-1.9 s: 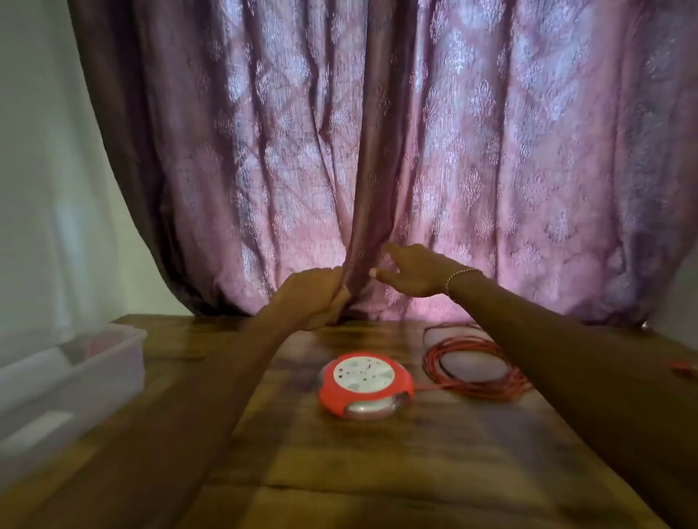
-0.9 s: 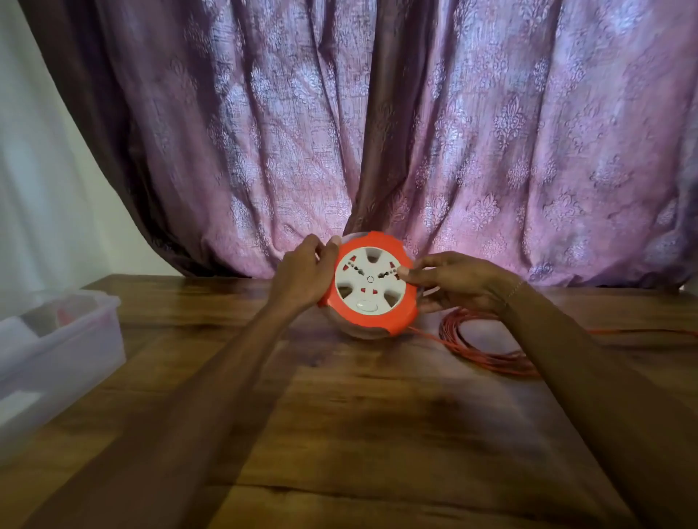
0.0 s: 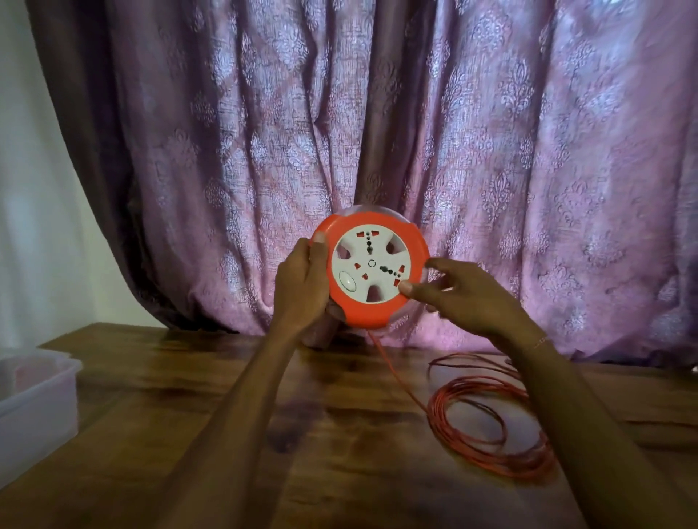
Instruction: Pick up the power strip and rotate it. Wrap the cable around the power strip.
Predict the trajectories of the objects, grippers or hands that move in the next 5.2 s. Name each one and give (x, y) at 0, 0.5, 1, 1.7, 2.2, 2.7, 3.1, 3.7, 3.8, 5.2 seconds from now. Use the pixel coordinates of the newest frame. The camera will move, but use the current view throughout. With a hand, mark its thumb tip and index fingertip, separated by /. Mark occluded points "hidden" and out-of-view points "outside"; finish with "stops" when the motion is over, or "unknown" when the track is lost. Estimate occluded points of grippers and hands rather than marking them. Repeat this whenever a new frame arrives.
round orange and white power strip reel with cable: (371, 266) (383, 266) (378, 256) (382, 264) (373, 257) (383, 259) (374, 255) (388, 263) (385, 262) (381, 262)
left hand: (319, 229)/(324, 263) (332, 230)/(338, 262) (327, 219)/(335, 251) (333, 223)/(339, 256) (322, 218)/(333, 250) (333, 218)/(339, 251) (323, 217)/(331, 247) (336, 220)/(341, 252) stops
right hand: (400, 285)/(412, 266) (383, 285)/(356, 241) (388, 252)/(378, 236) (379, 247)/(400, 230) (395, 275)/(357, 247) (384, 242)/(401, 226) (413, 280)/(362, 254) (368, 258)/(400, 227) (375, 254)/(397, 226) (405, 283)/(365, 262)

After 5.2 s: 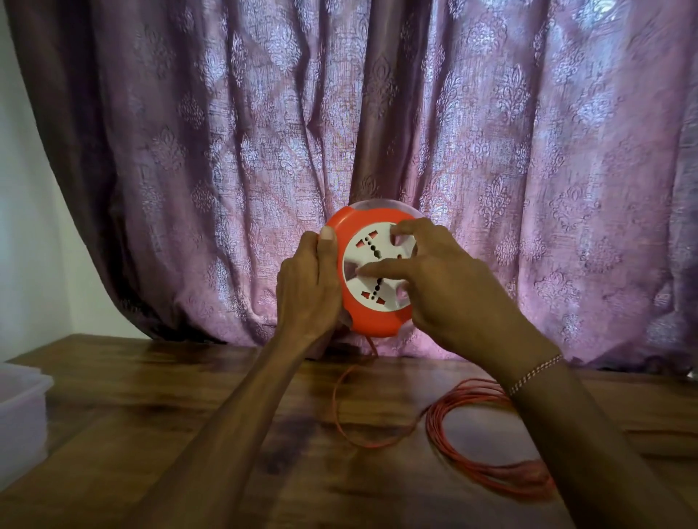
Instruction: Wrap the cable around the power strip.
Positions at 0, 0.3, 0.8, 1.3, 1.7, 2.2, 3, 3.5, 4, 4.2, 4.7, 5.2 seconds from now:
right hand: (404, 290)/(361, 268) (392, 302)/(353, 259) (387, 257)/(387, 238) (385, 297)/(358, 251) (377, 264)/(387, 243) (388, 292)/(357, 253) (404, 290)/(355, 261) (378, 252)/(386, 224) (402, 292)/(349, 266) (375, 285)/(357, 239) (407, 281)/(376, 271) (389, 300)/(363, 250)

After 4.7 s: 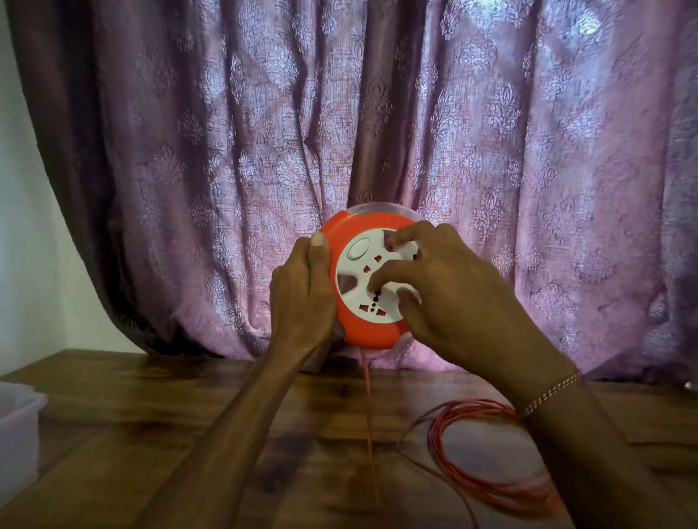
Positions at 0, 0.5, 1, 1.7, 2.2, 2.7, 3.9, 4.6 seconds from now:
right hand: (404, 295)/(373, 285) (386, 314)/(360, 265) (386, 275)/(388, 250) (358, 275)/(394, 229) (401, 313)/(353, 279) (359, 279)/(386, 232) (361, 271)/(396, 232) (400, 304)/(355, 264)

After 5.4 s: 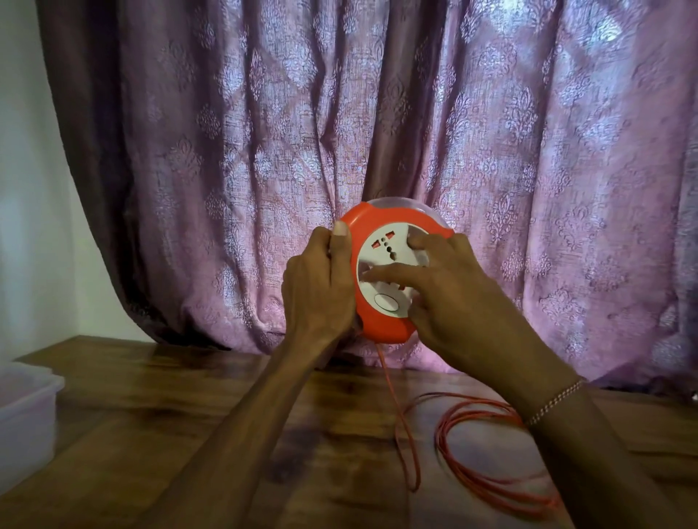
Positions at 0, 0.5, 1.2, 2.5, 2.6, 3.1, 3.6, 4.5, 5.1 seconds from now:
right hand: (412, 300)/(366, 271) (380, 264)/(423, 236) (415, 290)/(363, 264) (412, 296)/(374, 257) (392, 293)/(385, 241) (411, 280)/(390, 258) (396, 299)/(374, 250) (420, 300)/(371, 281) (384, 269)/(412, 237)

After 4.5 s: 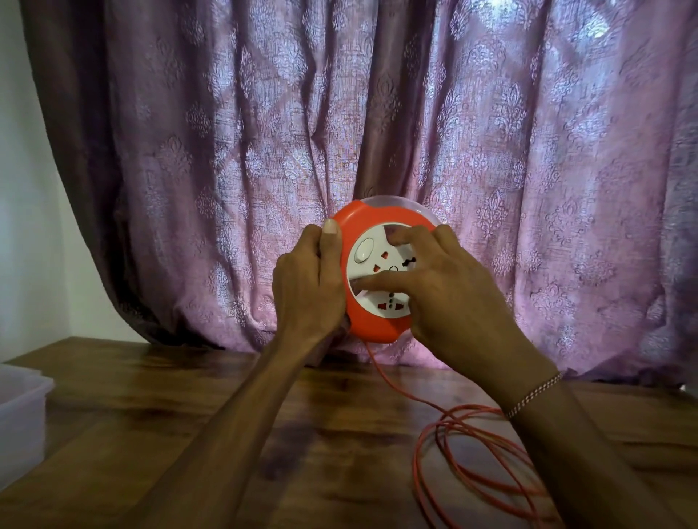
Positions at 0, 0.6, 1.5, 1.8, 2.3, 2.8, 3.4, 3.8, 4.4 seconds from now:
right hand: (409, 296)/(361, 278) (373, 265)/(401, 234) (364, 276)/(393, 226) (387, 270)/(392, 243) (409, 295)/(366, 280) (368, 266)/(394, 227) (418, 285)/(362, 269) (384, 287)/(372, 238) (412, 282)/(372, 262)

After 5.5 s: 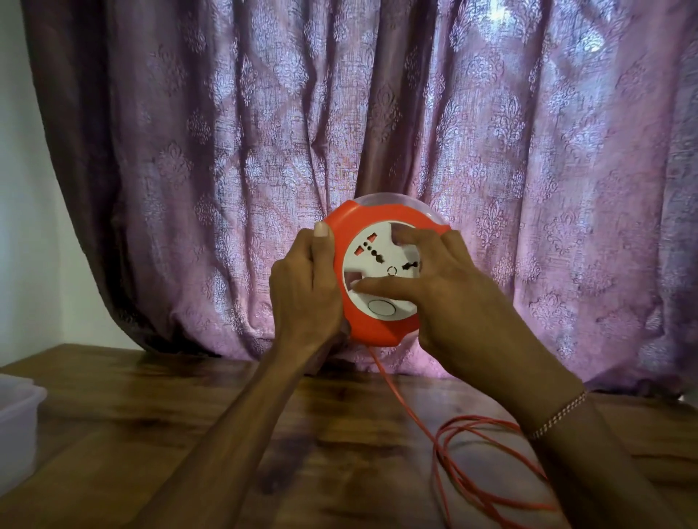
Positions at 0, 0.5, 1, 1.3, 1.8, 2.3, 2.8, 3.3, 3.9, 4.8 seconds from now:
left hand: (318, 223)/(327, 267) (323, 222)/(330, 266) (320, 225)/(330, 270) (323, 225)/(332, 268) (331, 228)/(333, 271) stops
right hand: (412, 306)/(358, 281) (370, 281)/(391, 229) (415, 305)/(371, 284) (399, 301)/(362, 282) (374, 283)/(400, 233) (420, 309)/(379, 304) (399, 301)/(369, 262) (399, 274)/(402, 251) (400, 305)/(367, 261) (412, 305)/(363, 277)

